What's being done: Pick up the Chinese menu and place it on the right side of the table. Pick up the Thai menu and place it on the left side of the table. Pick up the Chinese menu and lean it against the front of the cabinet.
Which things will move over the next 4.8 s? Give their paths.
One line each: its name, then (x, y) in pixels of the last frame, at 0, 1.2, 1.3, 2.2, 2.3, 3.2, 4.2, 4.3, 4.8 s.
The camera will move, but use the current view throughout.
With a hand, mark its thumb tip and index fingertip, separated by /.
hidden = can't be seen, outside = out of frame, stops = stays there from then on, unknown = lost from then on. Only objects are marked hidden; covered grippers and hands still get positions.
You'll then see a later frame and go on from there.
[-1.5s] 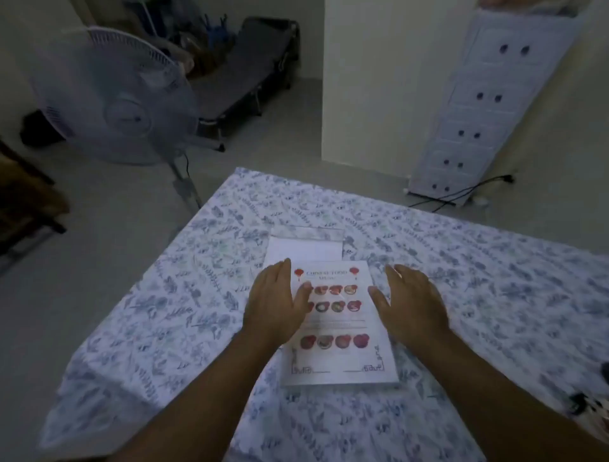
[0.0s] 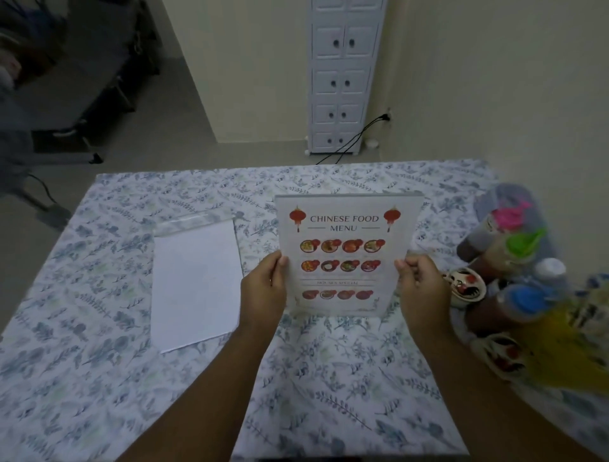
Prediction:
Thai food menu in clear stand: (195, 281) (195, 281) (195, 281) (164, 284) (158, 267) (141, 272) (138, 275) stops
left hand: (282, 258)/(292, 255) (171, 307)/(152, 290) (161, 305)/(140, 291) (100, 304)/(115, 290) (87, 286)/(101, 274) (68, 270)/(87, 275) (177, 325)/(169, 289) (211, 318)/(202, 279) (283, 258)/(277, 239)
right hand: (401, 262)/(401, 271) (226, 306)/(243, 277) (228, 303)/(250, 275) (228, 284)/(219, 270) (221, 276)/(214, 255) (199, 258)/(200, 263) (252, 322)/(277, 278) (275, 321)/(303, 277) (377, 268)/(401, 261)

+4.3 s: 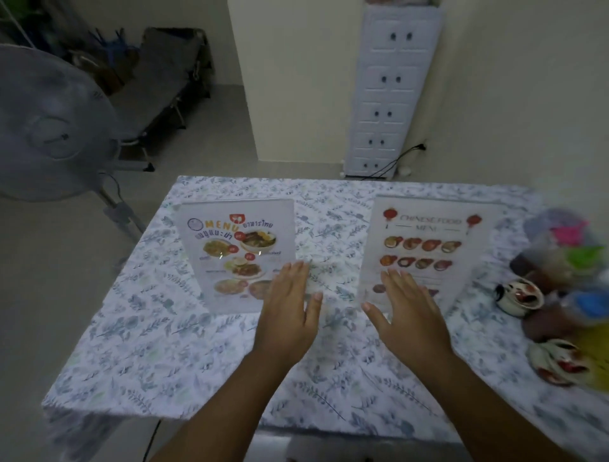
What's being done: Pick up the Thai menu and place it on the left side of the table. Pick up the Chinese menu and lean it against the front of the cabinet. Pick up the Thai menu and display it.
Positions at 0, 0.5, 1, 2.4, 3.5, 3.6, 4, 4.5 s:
Chinese food menu in clear stand: (421, 254) (421, 254) (439, 195) (525, 145) hidden hidden hidden hidden
Thai food menu in clear stand: (244, 257) (244, 257) (244, 257) hidden (243, 257) (238, 243) (196, 168) (193, 154)
left hand: (316, 290)/(304, 259) (370, 248)/(359, 234) (400, 179)/(404, 186) (463, 166)/(448, 157) (185, 250)/(188, 247) (179, 235)/(187, 240) (149, 159)/(159, 163) (150, 145)/(160, 150)
right hand: (365, 300)/(385, 267) (453, 263)/(471, 260) (491, 180)/(491, 193) (511, 169)/(513, 168) (284, 246)/(290, 254) (277, 232)/(281, 241) (227, 161)/(230, 168) (222, 152)/(225, 158)

